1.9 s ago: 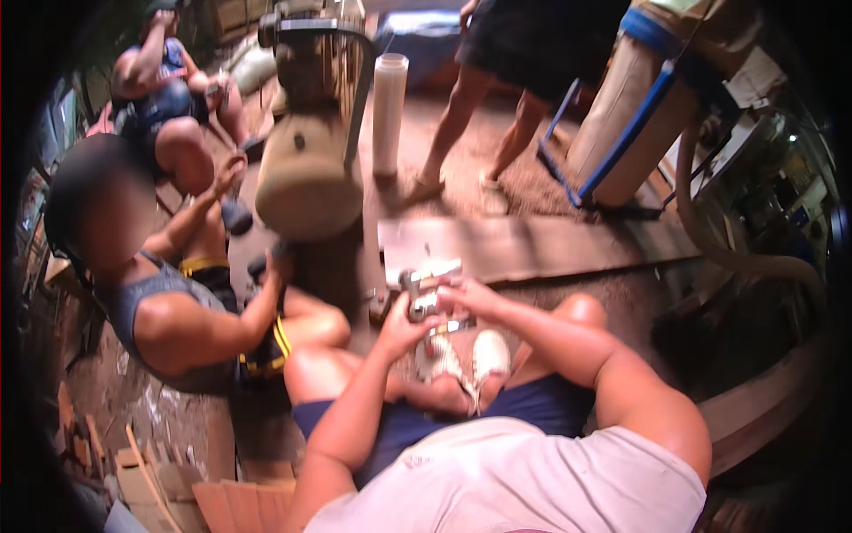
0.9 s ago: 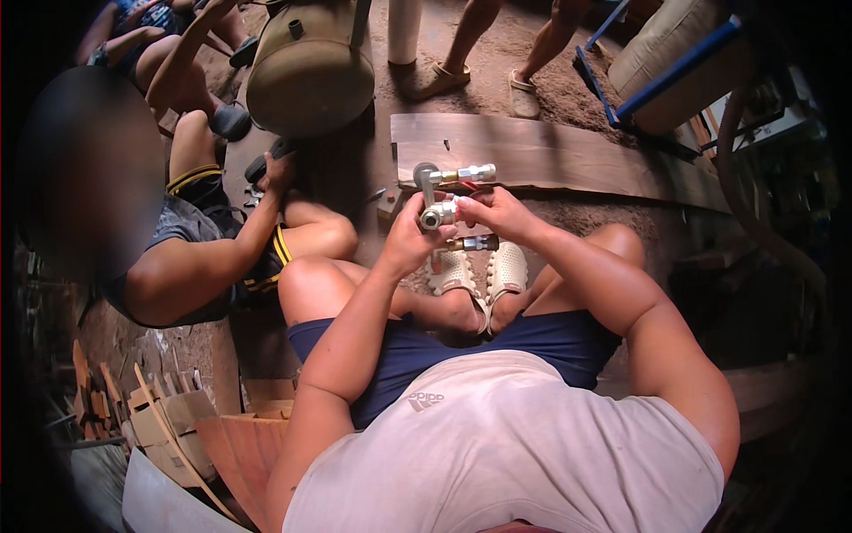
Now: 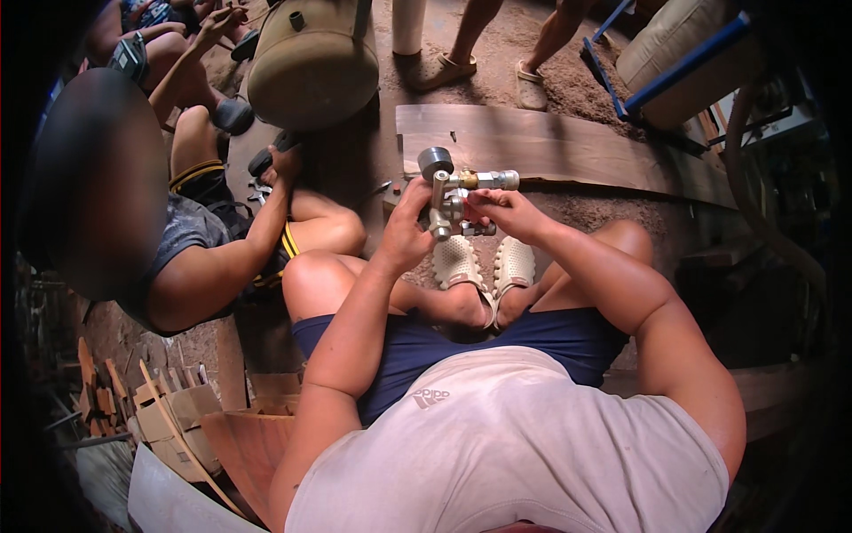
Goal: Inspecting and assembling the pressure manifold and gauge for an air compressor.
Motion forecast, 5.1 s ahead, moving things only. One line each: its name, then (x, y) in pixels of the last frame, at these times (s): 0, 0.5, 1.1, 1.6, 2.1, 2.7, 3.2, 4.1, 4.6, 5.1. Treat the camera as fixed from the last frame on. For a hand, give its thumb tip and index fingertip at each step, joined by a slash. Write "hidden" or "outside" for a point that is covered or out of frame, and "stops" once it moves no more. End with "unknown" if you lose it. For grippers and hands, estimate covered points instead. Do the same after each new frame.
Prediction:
metal pressure manifold with gauges and red valves: (453, 199) (455, 202) (460, 184) (457, 200) (449, 215) (447, 203) (446, 211) (449, 232) (450, 243) (450, 235)
left hand: (456, 227)/(452, 189) (461, 239)/(454, 196) (447, 223)/(430, 186) (462, 230)/(466, 229) (461, 241)/(470, 217) (466, 229)/(467, 207) (471, 237)/(476, 206) (444, 233)/(459, 225) (446, 248)/(450, 231) (450, 250)/(455, 233)
right hand: (469, 200)/(460, 208) (468, 216)/(471, 234) (474, 201)/(467, 191) (472, 217)/(476, 200) (467, 233)/(470, 211) (472, 210)/(469, 190) (471, 221)/(468, 194) (476, 236)/(473, 233) (476, 239)/(463, 249) (472, 230)/(463, 235)

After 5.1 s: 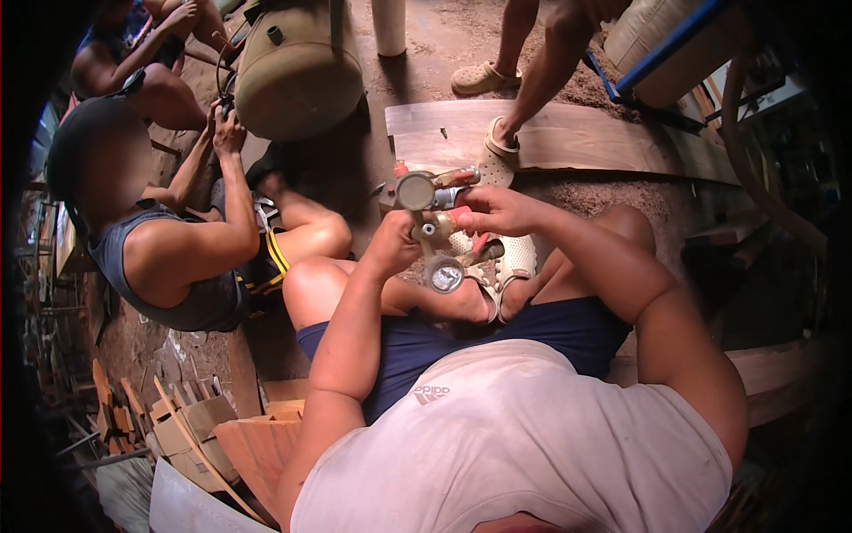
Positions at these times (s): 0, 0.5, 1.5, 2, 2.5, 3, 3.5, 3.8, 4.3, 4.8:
metal pressure manifold with gauges and red valves: (438, 228) (438, 228) (442, 217) (434, 194) (434, 195) (435, 182) (448, 160) (447, 170) (449, 172) (443, 175)
left hand: (441, 244)/(444, 225) (443, 244)/(444, 226) (430, 226)/(432, 215) (408, 193)/(427, 187) (392, 185)/(429, 184) (384, 182)/(421, 188) (386, 186)/(421, 187) (389, 188)/(426, 190) (382, 184)/(407, 187) (368, 180)/(405, 184)
right hand: (458, 221)/(451, 227) (456, 203)/(444, 232) (454, 199)/(450, 225) (455, 187)/(443, 196) (453, 181)/(437, 192) (455, 165)/(432, 184) (466, 157)/(447, 170) (468, 165)/(452, 179) stops

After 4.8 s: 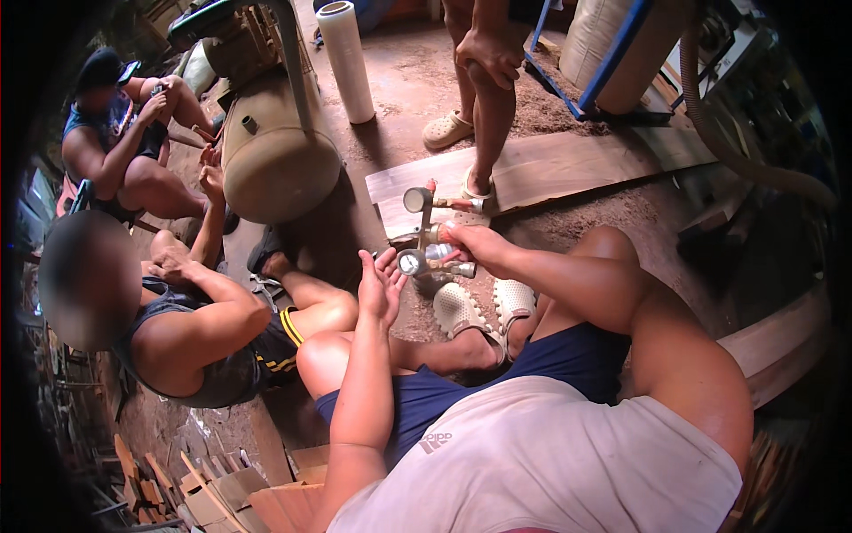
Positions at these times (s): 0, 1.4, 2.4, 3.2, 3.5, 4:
metal pressure manifold with gauges and red valves: (427, 236) (437, 222) (438, 270) (445, 254) (442, 258) (432, 256)
left hand: (360, 251)/(395, 249) (377, 243)/(411, 252) (436, 279)/(438, 267) (416, 262)/(434, 245) (414, 259)/(423, 244) (404, 254)/(421, 253)
right hand: (449, 224)/(438, 242) (458, 212)/(444, 224) (490, 241)/(514, 251) (464, 264)/(463, 264) (457, 275)/(464, 279) (448, 268)/(451, 267)

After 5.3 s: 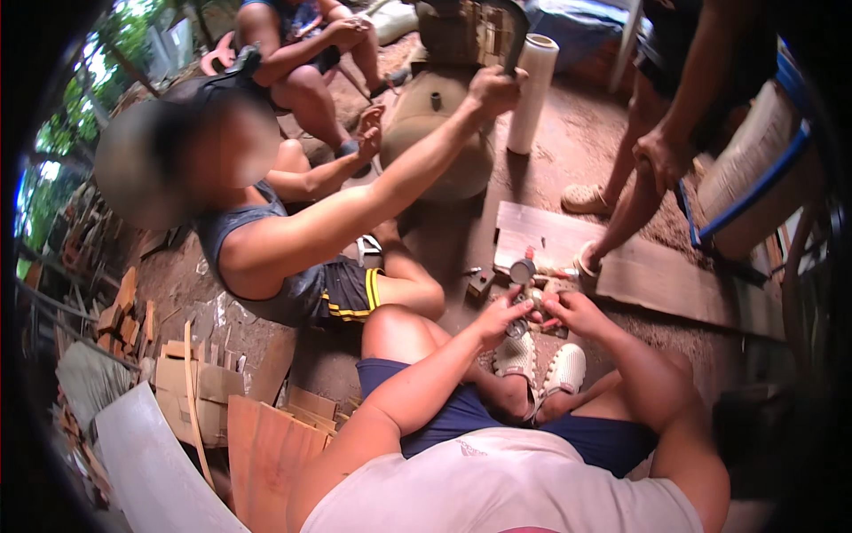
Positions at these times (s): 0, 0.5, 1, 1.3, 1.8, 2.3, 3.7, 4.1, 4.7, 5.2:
left hand: (529, 302)/(532, 286) (532, 310)/(534, 287) (531, 307)/(533, 285) (536, 308)/(538, 287) (537, 315)/(541, 289) (539, 319)/(544, 290) (538, 325)/(544, 293) (538, 325)/(544, 295) (540, 322)/(545, 295) (533, 300)/(545, 294)
right hand: (545, 304)/(541, 306) (545, 303)/(539, 304) (547, 290)/(540, 306) (549, 310)/(545, 303) (549, 301)/(544, 314) (544, 318)/(545, 309) (538, 324)/(541, 317) stops

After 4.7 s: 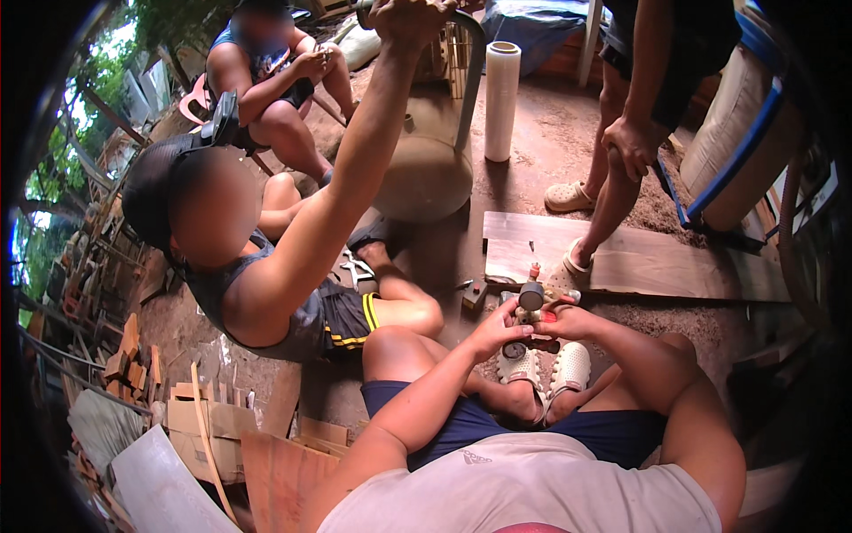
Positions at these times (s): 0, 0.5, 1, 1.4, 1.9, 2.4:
left hand: (533, 328)/(536, 301) (524, 308)/(536, 300) stops

